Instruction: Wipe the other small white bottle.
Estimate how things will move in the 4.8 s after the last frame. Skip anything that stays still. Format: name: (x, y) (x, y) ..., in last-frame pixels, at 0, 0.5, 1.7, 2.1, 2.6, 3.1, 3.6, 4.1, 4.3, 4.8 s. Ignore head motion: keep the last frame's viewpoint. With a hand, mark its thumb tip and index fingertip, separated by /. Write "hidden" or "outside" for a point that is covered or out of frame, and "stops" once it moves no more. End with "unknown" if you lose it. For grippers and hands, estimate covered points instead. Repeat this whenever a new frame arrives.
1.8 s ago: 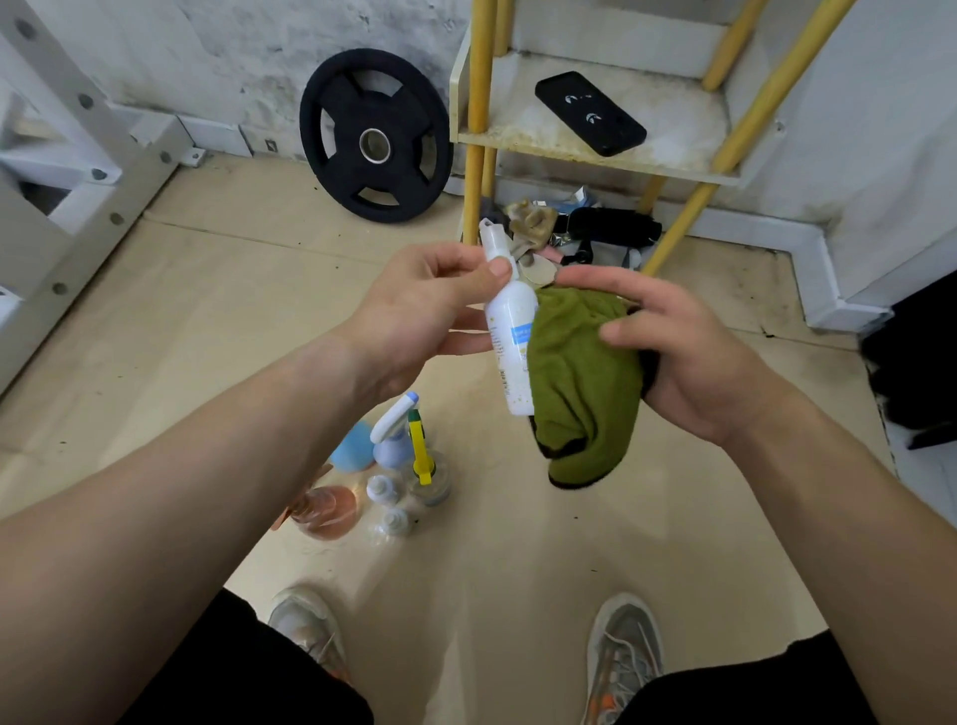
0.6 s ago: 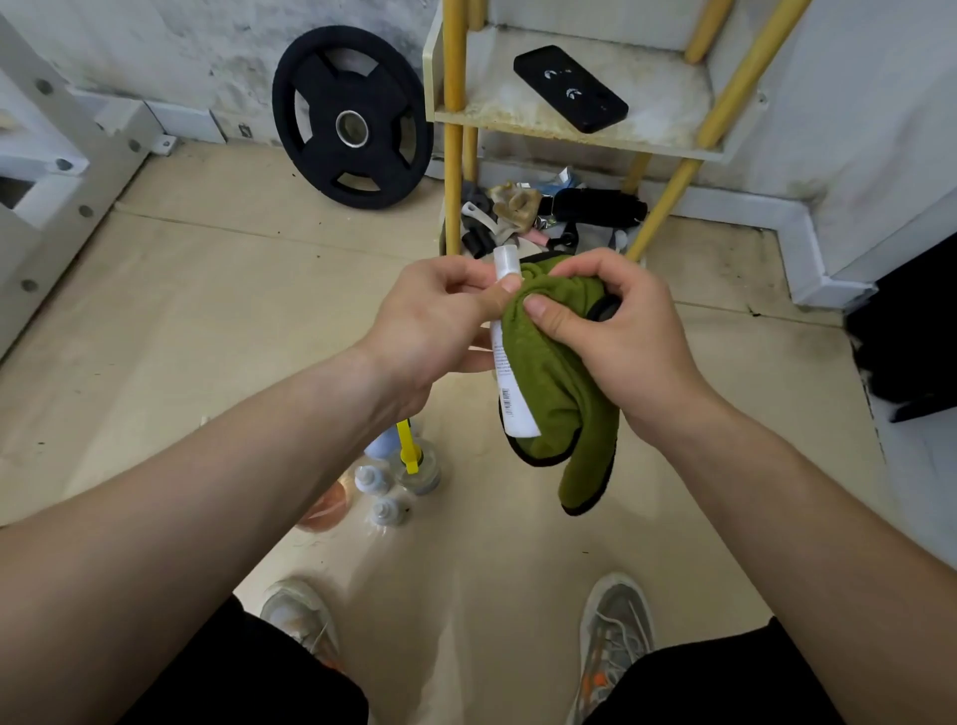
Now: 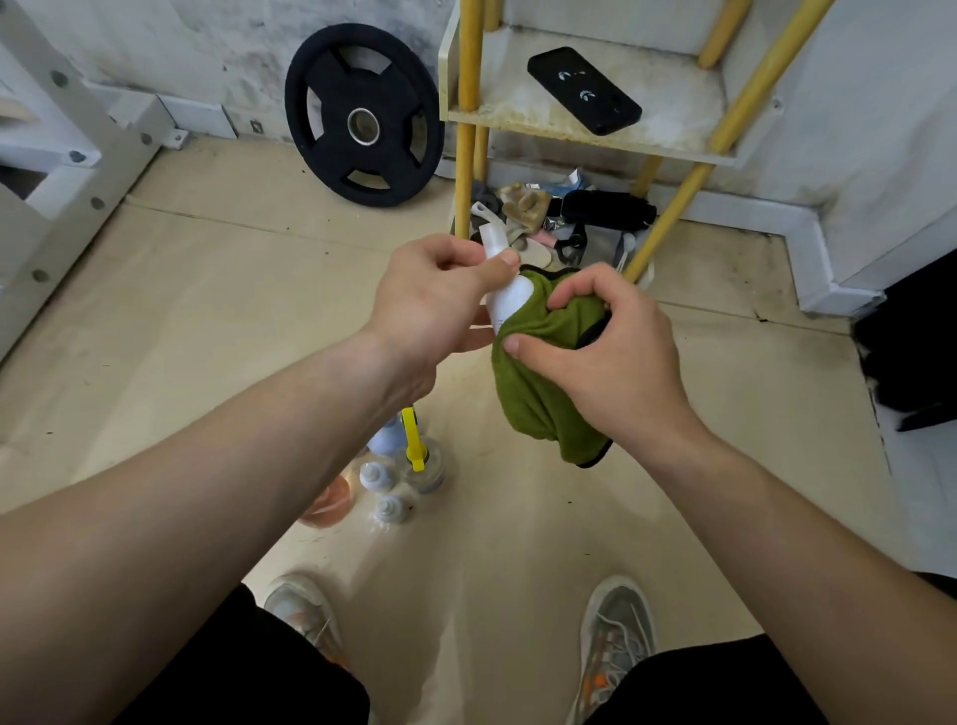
small white spray bottle with blue label: (508, 299) (502, 308) (496, 303) (510, 312) (479, 309) (499, 323) (486, 307) (504, 348) (494, 322) (503, 323)
green cloth with black trim: (550, 374) (546, 386) (568, 395) (574, 377) (560, 402) (559, 392) (562, 397) (560, 397) (558, 390) (545, 386)
left hand: (516, 253)/(494, 267) (512, 270)/(500, 282) (474, 245)/(488, 256) (514, 239)/(497, 254) (481, 222)/(468, 258) (501, 263)/(514, 297) (475, 237)/(468, 269) (536, 282)/(504, 309) (503, 242)/(476, 285) (514, 273)/(482, 303)
right hand: (503, 335)/(551, 306) (505, 341)/(544, 305) (518, 350)/(537, 328) (547, 304)/(564, 290) (515, 354)/(531, 332) (516, 330)/(539, 314) (516, 354)/(535, 328) (521, 323)/(542, 308) (522, 333)/(543, 316) (503, 345)/(535, 322)

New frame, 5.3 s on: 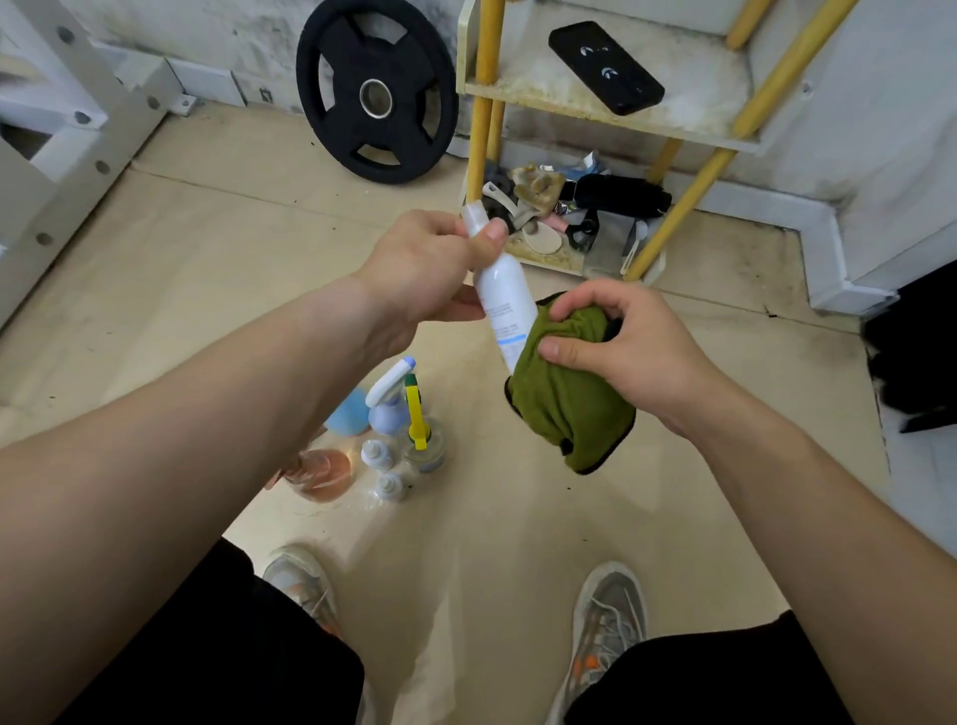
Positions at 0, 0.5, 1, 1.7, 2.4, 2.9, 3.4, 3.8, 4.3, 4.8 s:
small white spray bottle with blue label: (504, 296) (525, 314) (512, 279) (515, 265) (510, 271) (527, 335) (523, 383) (545, 345) (542, 317) (536, 295)
green cloth with black trim: (571, 389) (570, 375) (569, 371) (576, 355) (581, 363) (594, 332) (599, 356) (611, 346) (589, 358) (578, 351)
left hand: (503, 226)/(491, 254) (539, 266)/(539, 281) (499, 216)/(519, 245) (472, 216)/(488, 235) (469, 202)/(485, 232) (566, 302)/(556, 292) (592, 344)/(549, 336) (537, 342)/(563, 329) (569, 324)/(550, 300) (564, 314)/(542, 282)
right hand: (531, 346)/(547, 318) (551, 297)/(565, 283) (544, 308)/(561, 284) (568, 297)/(585, 266) (560, 316)/(573, 281) (574, 279)/(590, 239) (573, 320)/(567, 270) (603, 286)/(613, 250) (585, 297)/(586, 250) (578, 288)/(589, 240)

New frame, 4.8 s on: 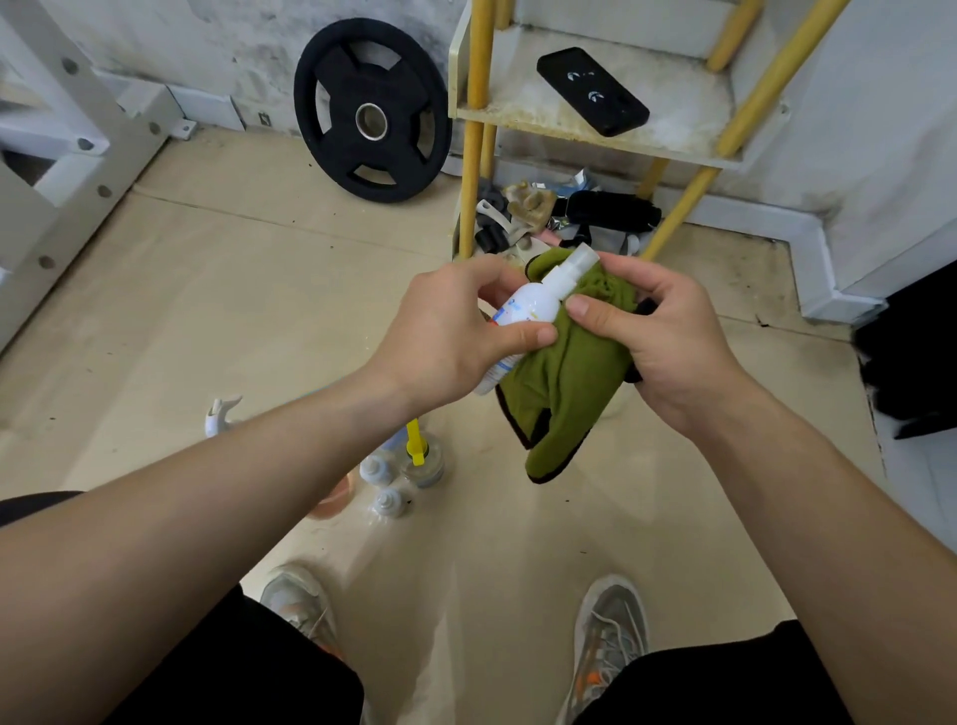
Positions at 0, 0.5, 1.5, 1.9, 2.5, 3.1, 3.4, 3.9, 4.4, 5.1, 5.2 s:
small white spray bottle with blue label: (526, 314) (536, 322) (533, 307) (543, 300) (547, 302) (523, 334) (504, 330) (483, 285) (445, 363) (386, 376) (383, 384)
green cloth with black trim: (568, 368) (588, 357) (578, 355) (574, 364) (579, 368) (580, 378) (562, 355) (540, 432) (538, 498) (458, 535) (456, 534)
left hand: (553, 333)/(532, 301) (532, 318)/(552, 296) (536, 310)/(535, 279) (532, 299)/(541, 271) (516, 280)/(556, 270) (528, 290)/(543, 297) (516, 296)/(523, 299) (485, 242)/(481, 243) (435, 334)/(423, 332) (371, 354)/(335, 369) (356, 353)/(315, 363)
right hand: (567, 307)/(577, 260) (584, 291)/(596, 245) (544, 301)/(586, 264) (589, 275)/(592, 255) (585, 274)/(587, 255) (549, 303)/(569, 277) (538, 316)/(539, 273) (511, 379)/(515, 363) (506, 402)/(518, 386) (421, 451)/(419, 434) (438, 472)/(434, 459)

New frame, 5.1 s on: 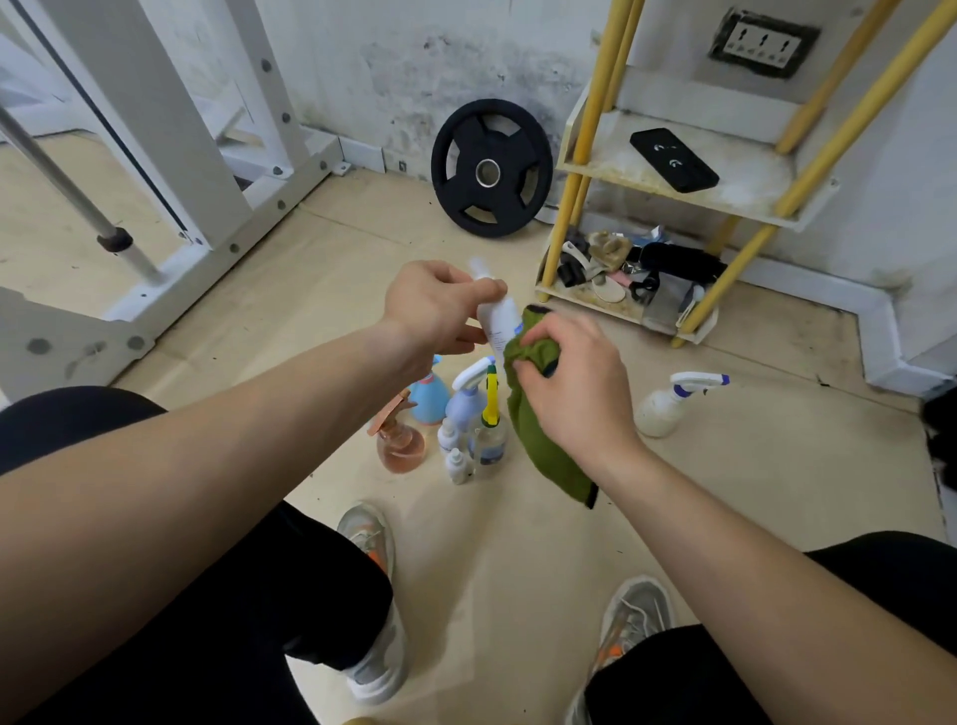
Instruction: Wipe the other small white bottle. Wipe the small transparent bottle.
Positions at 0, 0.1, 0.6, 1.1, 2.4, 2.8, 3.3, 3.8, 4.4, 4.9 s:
small white spray bottle with blue label: (499, 318) (495, 325) (504, 440) (496, 476) stops
green cloth with black trim: (538, 419) (533, 431) (574, 522) (552, 534) (601, 451) (599, 453) (643, 396) (654, 367) (645, 327) (627, 310)
small transparent spray bottle with purple label: hidden hidden (576, 372) (576, 372) (576, 372) (580, 368) (585, 306) (589, 254) (584, 263) (591, 296)
left hand: (506, 283)/(478, 294) (494, 284)/(466, 290) (513, 424)/(500, 426) (497, 463)/(497, 455) (578, 365)/(571, 345) (585, 357)/(580, 354) (593, 287)/(578, 284) (582, 204)/(596, 218) (580, 213)/(593, 230) (610, 246)/(603, 258)
right hand: (523, 357)/(524, 343) (526, 386)/(526, 375) (562, 467)/(561, 460) (545, 491)/(544, 484) (611, 421)/(611, 414) (607, 422)/(608, 415) (644, 347)/(647, 336) (655, 291)/(659, 270) (656, 281)/(662, 258) (605, 286)/(610, 271)

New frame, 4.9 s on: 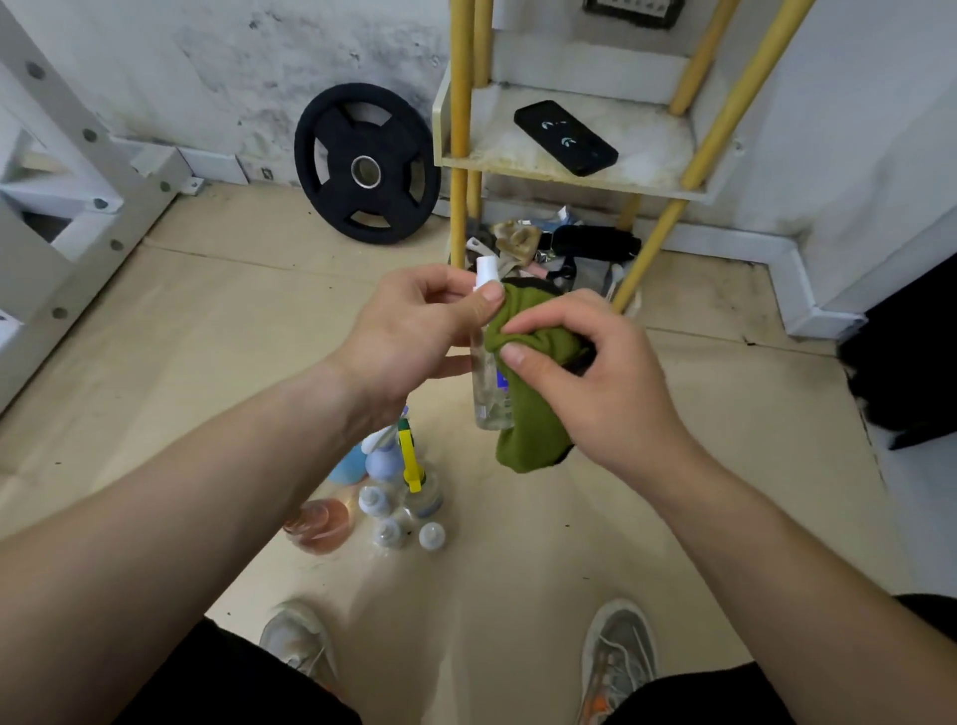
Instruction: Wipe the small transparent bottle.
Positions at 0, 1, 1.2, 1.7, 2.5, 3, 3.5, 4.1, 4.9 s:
green cloth with black trim: (535, 381) (554, 448) (558, 457) (561, 460) (557, 451) (543, 446) (566, 417) (572, 427) (544, 406)
small transparent spray bottle with purple label: (490, 351) (496, 354) (495, 358) (516, 371) (509, 328) (498, 319) (523, 387) (529, 400) (498, 345)
left hand: (499, 289)/(495, 303) (494, 297)/(489, 312) (496, 306)/(489, 322) (505, 316)/(517, 334) (493, 267)/(490, 295) (472, 259)/(488, 272) (532, 322)/(516, 339) (531, 329)/(524, 351) (491, 277)/(507, 296)
right hand: (502, 350)/(503, 333) (509, 392)/(522, 386) (501, 409)/(509, 399) (533, 370)/(535, 363) (515, 393)/(542, 352) (572, 360)/(536, 338) (552, 349)/(541, 331) (546, 360)/(535, 352) (534, 349)/(533, 328)

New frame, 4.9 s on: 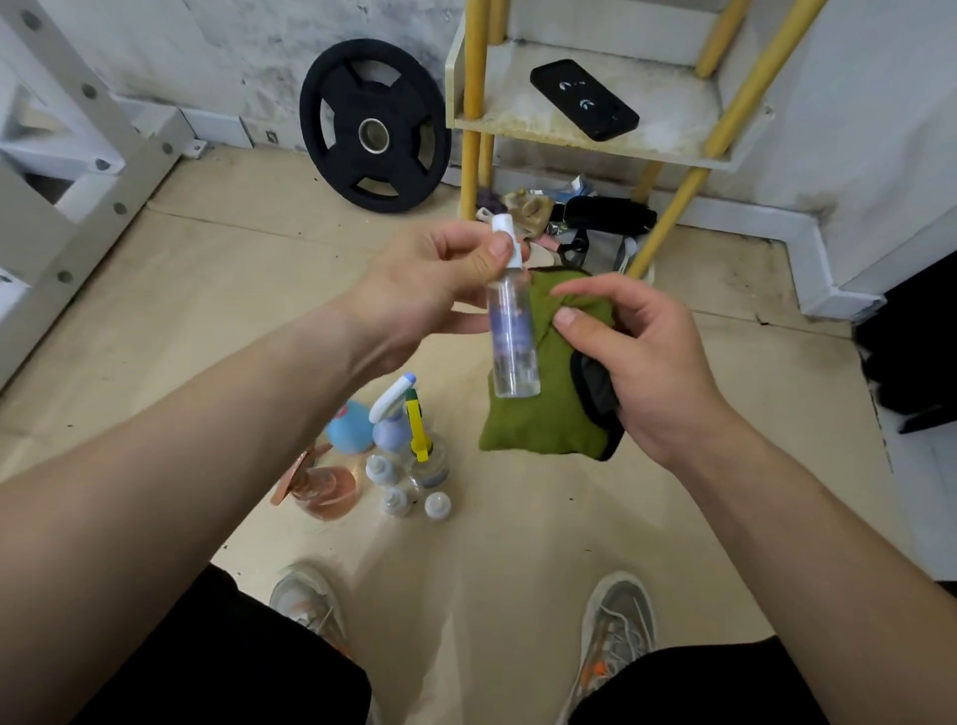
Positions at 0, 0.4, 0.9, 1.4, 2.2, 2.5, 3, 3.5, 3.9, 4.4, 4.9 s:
green cloth with black trim: (559, 374) (542, 374) (571, 416) (573, 414) (544, 403) (553, 398) (562, 397) (551, 391) (549, 397) (582, 337) (549, 433)
small transparent spray bottle with purple label: (511, 312) (493, 314) (529, 316) (526, 315) (521, 321) (533, 327) (543, 327) (533, 324) (538, 320) (531, 317) (509, 350)
left hand: (508, 240)/(523, 261) (497, 240)/(487, 270) (532, 250)/(518, 282) (523, 260)/(527, 272) (511, 281)/(515, 283) (529, 306)/(540, 296) (528, 317)/(540, 302) (551, 320)/(536, 307) (539, 320)/(533, 298) (542, 335)/(553, 308) (516, 362)/(535, 341)
right hand: (550, 315)/(551, 293) (527, 368)/(514, 352) (514, 365)/(565, 326) (594, 320)/(560, 305) (547, 347)/(533, 317) (564, 323)/(561, 290) (571, 318)/(570, 284) (562, 323)/(566, 288) (563, 325)/(572, 292) (610, 294)/(605, 252) (553, 376)/(536, 331)

